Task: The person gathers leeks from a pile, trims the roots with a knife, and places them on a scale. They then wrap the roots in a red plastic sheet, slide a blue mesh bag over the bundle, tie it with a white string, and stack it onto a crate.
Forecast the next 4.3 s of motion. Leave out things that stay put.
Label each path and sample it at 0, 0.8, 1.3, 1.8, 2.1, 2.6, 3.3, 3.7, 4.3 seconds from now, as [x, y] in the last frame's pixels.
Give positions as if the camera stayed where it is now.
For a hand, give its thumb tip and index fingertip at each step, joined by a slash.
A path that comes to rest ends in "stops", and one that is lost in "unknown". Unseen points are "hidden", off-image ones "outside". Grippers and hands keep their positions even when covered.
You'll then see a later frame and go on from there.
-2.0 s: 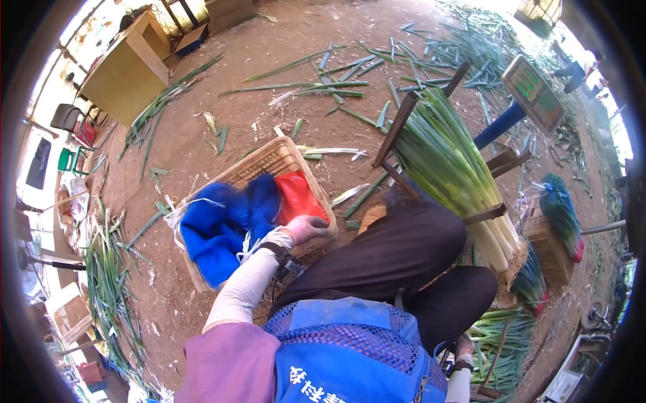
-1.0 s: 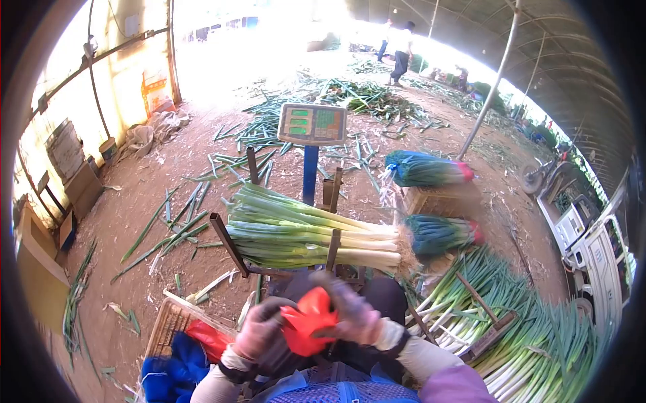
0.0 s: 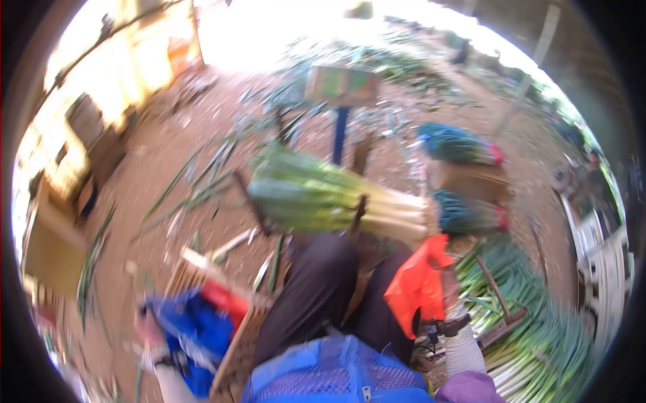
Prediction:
red plastic bag: [418, 285] hidden hidden hidden hidden [490, 262] [415, 275] [407, 270] [432, 239]
blue mesh bag: [192, 322] [211, 329] [213, 324] [107, 315] [90, 332] [332, 317] stops
left hand: [150, 304]/[150, 304] [191, 342]/[184, 345] [222, 325]/[217, 312] [68, 312]/[71, 307] unknown

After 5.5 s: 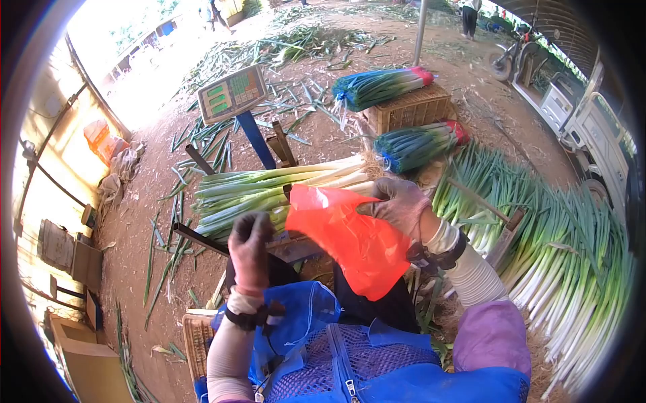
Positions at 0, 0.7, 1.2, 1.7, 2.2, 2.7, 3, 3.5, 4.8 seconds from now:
red plastic bag: [353, 237] [369, 223] [382, 238] [405, 221] [384, 222] [380, 207] [381, 190] [382, 145] [369, 169]
left hand: [269, 219]/[271, 215] [333, 223]/[331, 219] [360, 207]/[362, 167] [340, 213]/[344, 177] [328, 216]/[329, 199] [341, 201]/[346, 180] [344, 197]/[343, 176] [314, 153]/[316, 150] [348, 165]/[350, 165]
right hand: [359, 209]/[373, 207] [395, 178]/[392, 184] [364, 239]/[373, 235] [396, 228]/[408, 223] [410, 202]/[409, 190] [397, 214]/[397, 208] [413, 180]/[412, 164] [432, 152]/[429, 143] [380, 202]/[380, 200]

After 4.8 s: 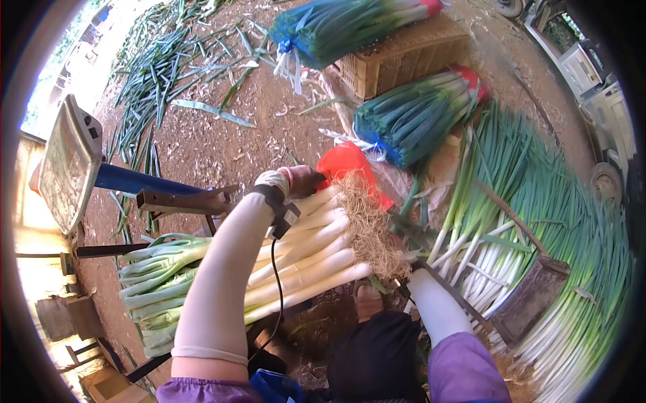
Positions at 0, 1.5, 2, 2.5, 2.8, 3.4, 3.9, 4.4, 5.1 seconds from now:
red plastic bag: [351, 169] [353, 230] [355, 234] stops
blue mesh bag: [275, 386] [275, 386] [275, 386] [275, 386] [275, 386] outside [309, 367] [289, 380] outside
left hand: [314, 191]/[318, 187] [286, 201]/[289, 196] [287, 219]/[290, 204] unknown
right hand: [375, 238]/[374, 231] [346, 303]/[338, 300] [382, 304]/[381, 300] [402, 340]/[401, 337] [407, 357]/[406, 354] outside [478, 346]/[491, 316] outside outside

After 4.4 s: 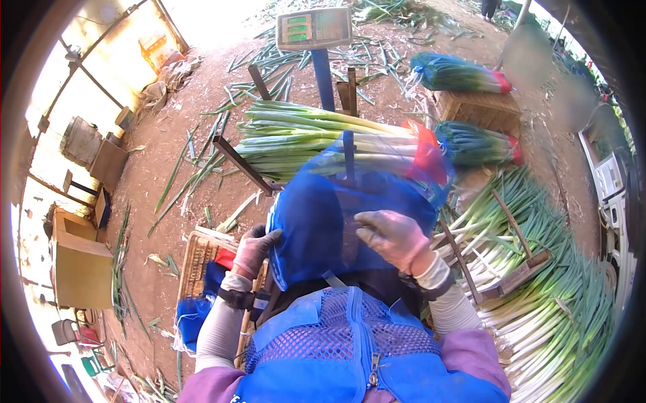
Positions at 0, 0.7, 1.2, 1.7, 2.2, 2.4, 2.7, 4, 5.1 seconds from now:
blue mesh bag: [348, 212] [416, 197] [449, 252] [443, 224] [458, 216] [464, 226] [461, 212] [439, 140] [410, 151]
left hand: [281, 232]/[277, 227] [409, 265]/[435, 250] [408, 195]/[407, 190] [445, 204]/[449, 212] [409, 207]/[412, 207] [438, 193]/[439, 151] [446, 160]/[455, 154] [416, 120]/[419, 122] [365, 112]/[362, 113]
right hand: [363, 234]/[363, 218] [422, 266]/[421, 226] [467, 308]/[468, 300] [427, 275]/[436, 250] [513, 215]/[507, 212] [497, 208]/[498, 199] [503, 213]/[504, 199] [436, 164]/[436, 170] [393, 173]/[383, 171]

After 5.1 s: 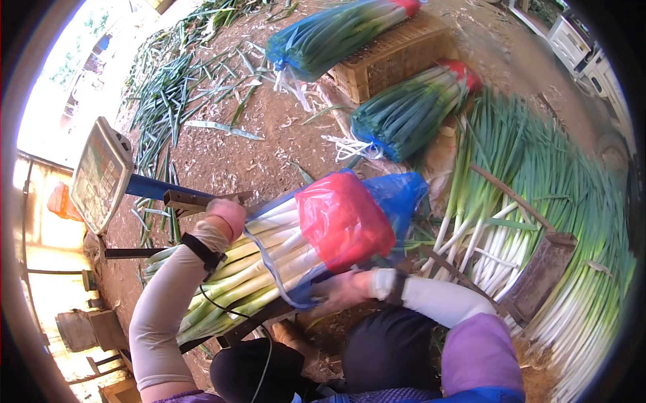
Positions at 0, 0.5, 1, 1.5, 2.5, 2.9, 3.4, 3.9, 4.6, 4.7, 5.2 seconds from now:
red plastic bag: [343, 222] [343, 222] [343, 222] [343, 222] [343, 222] [343, 222] [348, 209] [326, 251] [320, 235] [345, 221] [296, 222]
blue mesh bag: [328, 232] [343, 218] [312, 228] [312, 236] [300, 258] [253, 289] [271, 267] [206, 300] [213, 284] [259, 258] [222, 283]
bundle of trimmed leeks: [257, 264] [257, 264] [257, 264] [257, 264] [257, 264] [257, 264] [250, 261] [232, 270] [244, 265] [261, 255] [229, 259]
left hand: [236, 218]/[236, 216] [293, 195]/[286, 196] [228, 214]/[225, 204] [259, 209]/[251, 206] [223, 158]/[240, 151] [207, 228]/[222, 216] [204, 288]/[212, 275] [182, 285]/[190, 282] [255, 340]/[256, 331] [250, 319]/[250, 311] [211, 310]/[214, 303]
right hand: [318, 309]/[306, 300] [358, 265]/[356, 262] [355, 278]/[351, 273] [331, 282]/[324, 283] [338, 295]/[332, 298] [332, 327]/[340, 308] [235, 257]/[249, 243] [226, 260]/[233, 243] [197, 275]/[212, 280] [193, 274]/[208, 280] [171, 268]/[182, 283]

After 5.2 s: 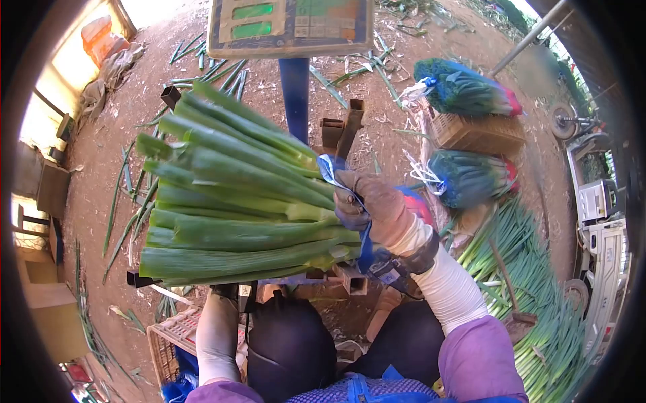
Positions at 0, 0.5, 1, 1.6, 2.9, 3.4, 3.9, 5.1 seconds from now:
red plastic bag: [416, 207] [433, 286] [441, 355] hidden hidden hidden hidden hidden
blue mesh bag: [378, 222] [492, 281] [505, 393] outside outside [466, 392] outside outside
bundle of trimmed leeks: [278, 196] [322, 163] [374, 196] [438, 322] [489, 384] [481, 362] [467, 369] [503, 397]
left hand: [238, 239]/[240, 232] [276, 195]/[283, 163] [367, 338]/[377, 260] [401, 402]/[417, 377] outside outside outside unknown
right hand: [342, 172]/[354, 198] [527, 182]/[512, 217] [561, 321]/[561, 307] [453, 400]/[450, 382] [572, 383]/[562, 392] [559, 363]/[554, 339] [540, 384]/[545, 376] unknown

